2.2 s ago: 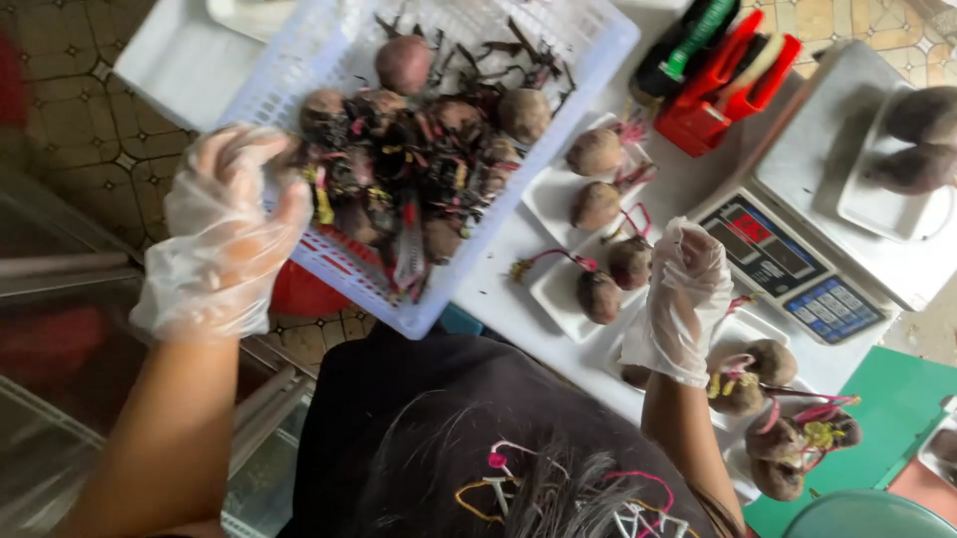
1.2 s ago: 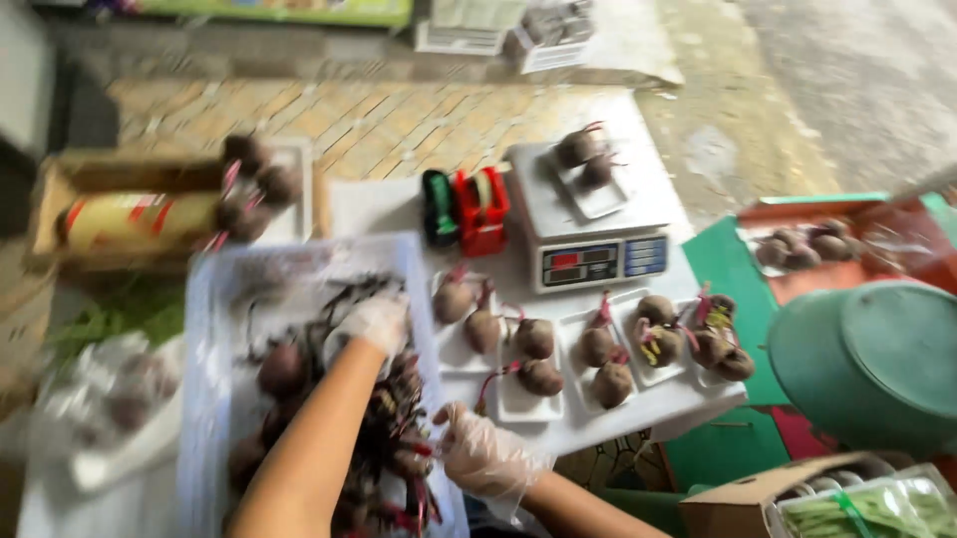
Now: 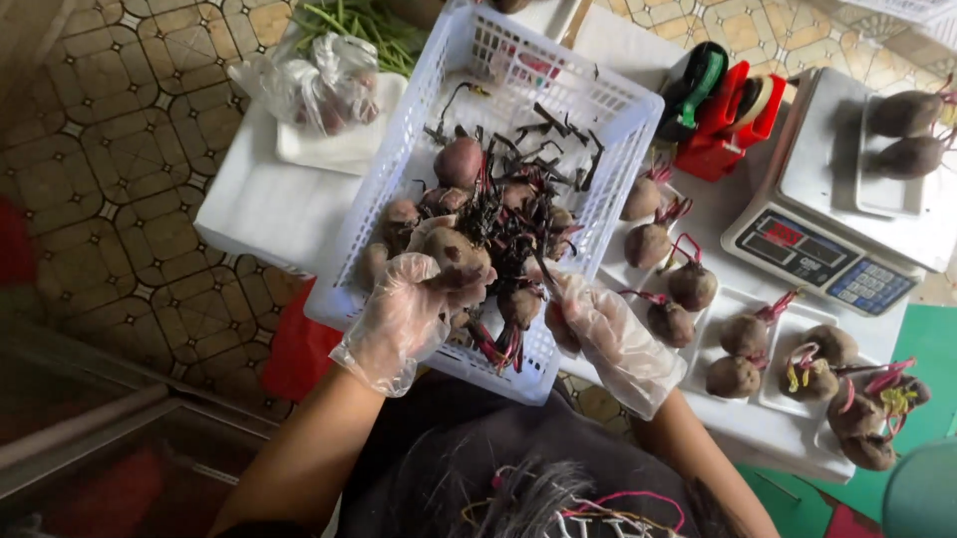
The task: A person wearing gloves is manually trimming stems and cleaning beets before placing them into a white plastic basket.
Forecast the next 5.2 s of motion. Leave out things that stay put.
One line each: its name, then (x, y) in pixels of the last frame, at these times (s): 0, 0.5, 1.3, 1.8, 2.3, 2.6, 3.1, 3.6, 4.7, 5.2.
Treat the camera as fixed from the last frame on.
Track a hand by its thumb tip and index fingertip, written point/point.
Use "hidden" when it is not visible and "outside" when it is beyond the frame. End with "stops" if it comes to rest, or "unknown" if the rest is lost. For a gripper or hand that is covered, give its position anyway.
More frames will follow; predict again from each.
large brown beet: (455, 260) (472, 266) (464, 287) (465, 303) (439, 272) (451, 281) (460, 290) (454, 287) (454, 303) (449, 294)
red utility knife: (550, 281) (529, 286) hidden hidden hidden (501, 281) (512, 284) hidden (506, 295) (511, 295)
left hand: (415, 238)/(448, 235) (505, 316)/(475, 235) (477, 301)/(458, 247) (499, 312)/(445, 258) (482, 286)/(441, 231) (485, 310)/(449, 245) (501, 322)/(468, 259) (449, 299)/(453, 264) (448, 298)/(461, 284) (442, 297)/(457, 268)
right hand: (556, 311)/(555, 318) (540, 309)/(527, 315) (537, 302)/(538, 327) (521, 286)/(508, 286) (523, 293)/(496, 254) (544, 261)/(525, 242) (537, 252)/(517, 261) (530, 271)/(510, 240) (524, 278)/(510, 246) (527, 272)/(515, 237)

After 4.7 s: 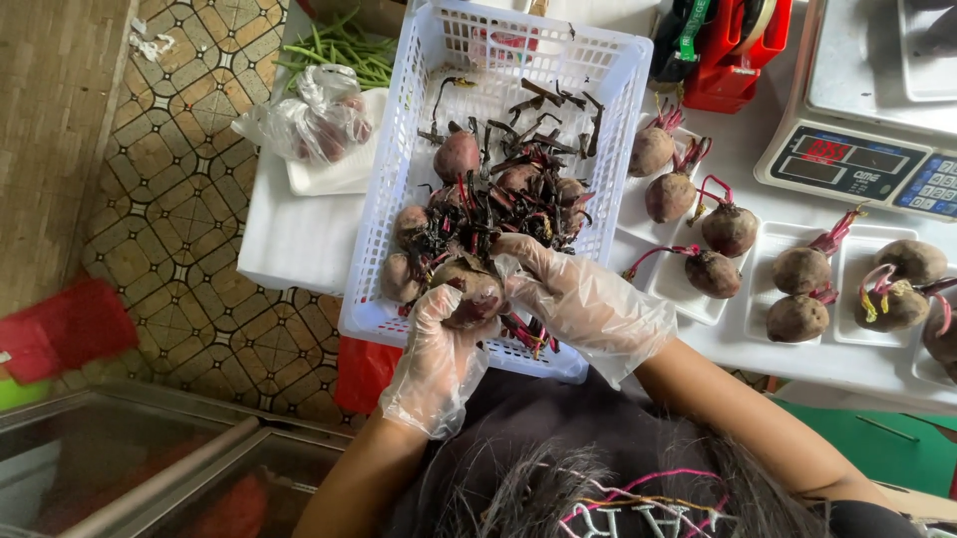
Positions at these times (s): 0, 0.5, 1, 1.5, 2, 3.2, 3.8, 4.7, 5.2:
large brown beet: (468, 294) (462, 286) (464, 286) (464, 281) (478, 286) (478, 282) (480, 277) (474, 266) (479, 261)
left hand: (460, 290)/(474, 274) (452, 290)/(467, 259) (495, 313)/(477, 255) (504, 314)/(448, 256) (513, 315)/(467, 256) (496, 314)/(470, 250) (522, 299)/(467, 238) (488, 286)/(461, 232) (506, 282)/(457, 228)
right hand: (527, 255)/(508, 227) (530, 249)/(513, 217) (536, 265)/(510, 205) (531, 292)/(514, 223) (543, 278)/(517, 223) (532, 283)/(504, 237) (533, 280)/(509, 224) (524, 274)/(496, 216) (551, 265)/(524, 209)

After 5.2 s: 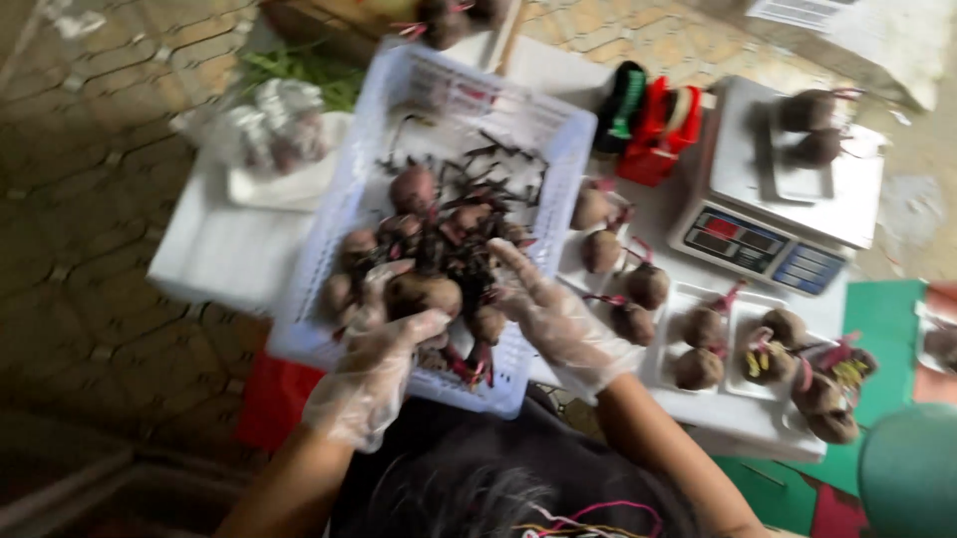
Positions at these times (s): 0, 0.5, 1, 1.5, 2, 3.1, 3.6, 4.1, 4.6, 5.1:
large brown beet: (423, 296) (419, 317) (418, 316) (425, 321) (424, 325) (410, 321) (418, 317) (409, 320) (416, 314) (414, 300)
left hand: (448, 319)/(404, 262) (448, 329)/(439, 319) (462, 352)/(414, 287) (444, 359)/(417, 284) (466, 362)/(423, 290) (455, 347)/(414, 279) (461, 340)/(417, 284) (428, 329)/(401, 284) (450, 337)/(405, 275) (410, 317)/(445, 309)
right hand: (492, 306)/(470, 251) (469, 323)/(455, 271) (482, 322)/(460, 260) (482, 319)/(449, 252) (468, 329)/(441, 277) (470, 324)/(449, 278) (463, 295)/(452, 269) (488, 301)/(455, 269) (490, 299)/(466, 259) (461, 322)/(438, 290)

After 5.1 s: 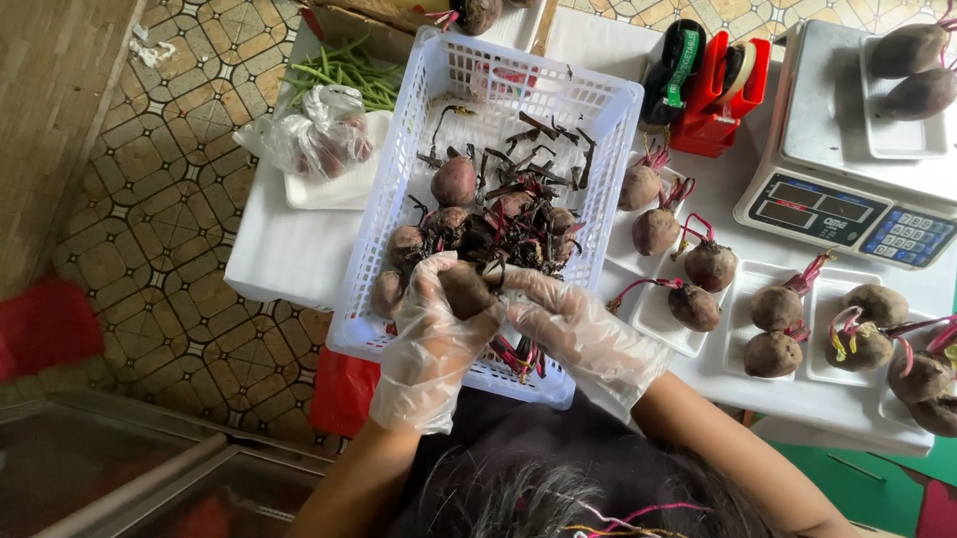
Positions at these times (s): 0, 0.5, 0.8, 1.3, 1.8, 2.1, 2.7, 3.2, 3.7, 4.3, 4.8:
large brown beet: (464, 290) (435, 286) (444, 292) (461, 300) (446, 293) (445, 307) (458, 312) (462, 307) (450, 313) (442, 329) (415, 303)
left hand: (461, 307)/(494, 298) (487, 301)/(408, 247) (482, 323)/(428, 257) (531, 328)/(446, 261) (488, 303)/(395, 274) (425, 321)/(436, 273) (441, 307)/(451, 270) (443, 306)/(464, 277) (395, 277)/(459, 276) (418, 284)/(479, 303) (388, 283)/(438, 272)
right hand: (509, 311)/(486, 280) (519, 325)/(498, 261) (510, 334)/(486, 264) (509, 299)/(489, 255) (538, 286)/(531, 234) (535, 294)/(518, 259) (520, 314)/(482, 271) (513, 310)/(494, 260) (523, 317)/(499, 268) (527, 298)/(504, 255) (503, 259)/(511, 248)

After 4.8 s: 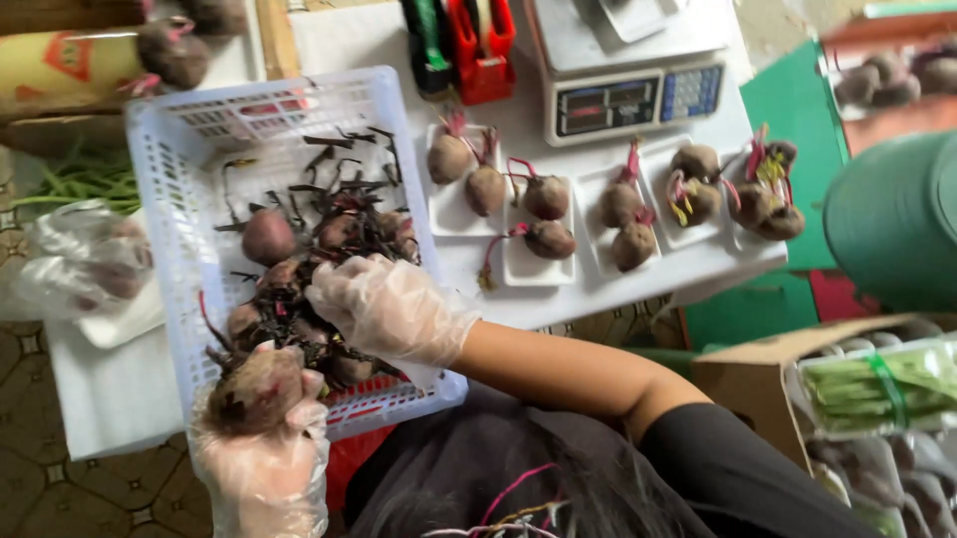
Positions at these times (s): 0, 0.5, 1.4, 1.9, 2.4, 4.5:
large brown beet: (254, 392) (302, 352) (687, 110) (685, 111) (658, 130) (441, 217)
left hand: (211, 390)/(266, 348) (260, 347)/(282, 306) (314, 325)/(290, 314) (350, 284)/(325, 275) (387, 269)/(363, 251) (283, 230)/(247, 212)
right hand: (320, 304)/(327, 288) (319, 329)/(305, 311) (669, 117)/(683, 122) (706, 105)/(686, 92) (671, 128)/(662, 116) (462, 303)/(409, 312)

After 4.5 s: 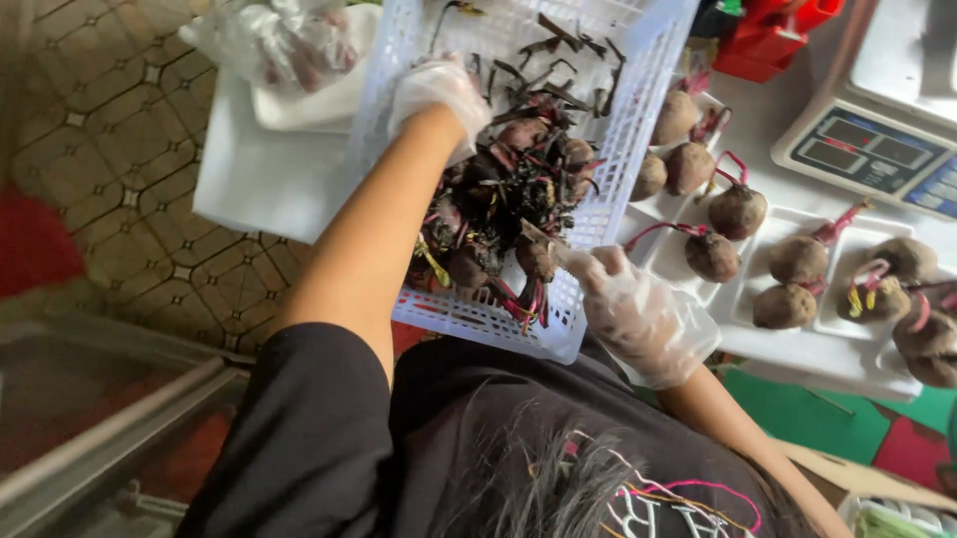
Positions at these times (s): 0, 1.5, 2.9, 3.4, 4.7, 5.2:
reddish round beet: hidden (480, 215) (492, 225) (680, 201) (758, 156) (758, 156)
red utility knife: (550, 245) (528, 212) hidden hidden (870, 284) (872, 345)
left hand: (481, 104)/(452, 65) (456, 209)/(477, 190) (525, 248)/(483, 192) (486, 237)/(456, 193) (519, 131)/(510, 131) (556, 167)/(537, 144)
right hand: (623, 277)/(576, 258) (542, 236)/(532, 184) (509, 253)/(521, 208) (675, 202)/(706, 157) (834, 268)/(838, 277) (830, 337)/(846, 331)

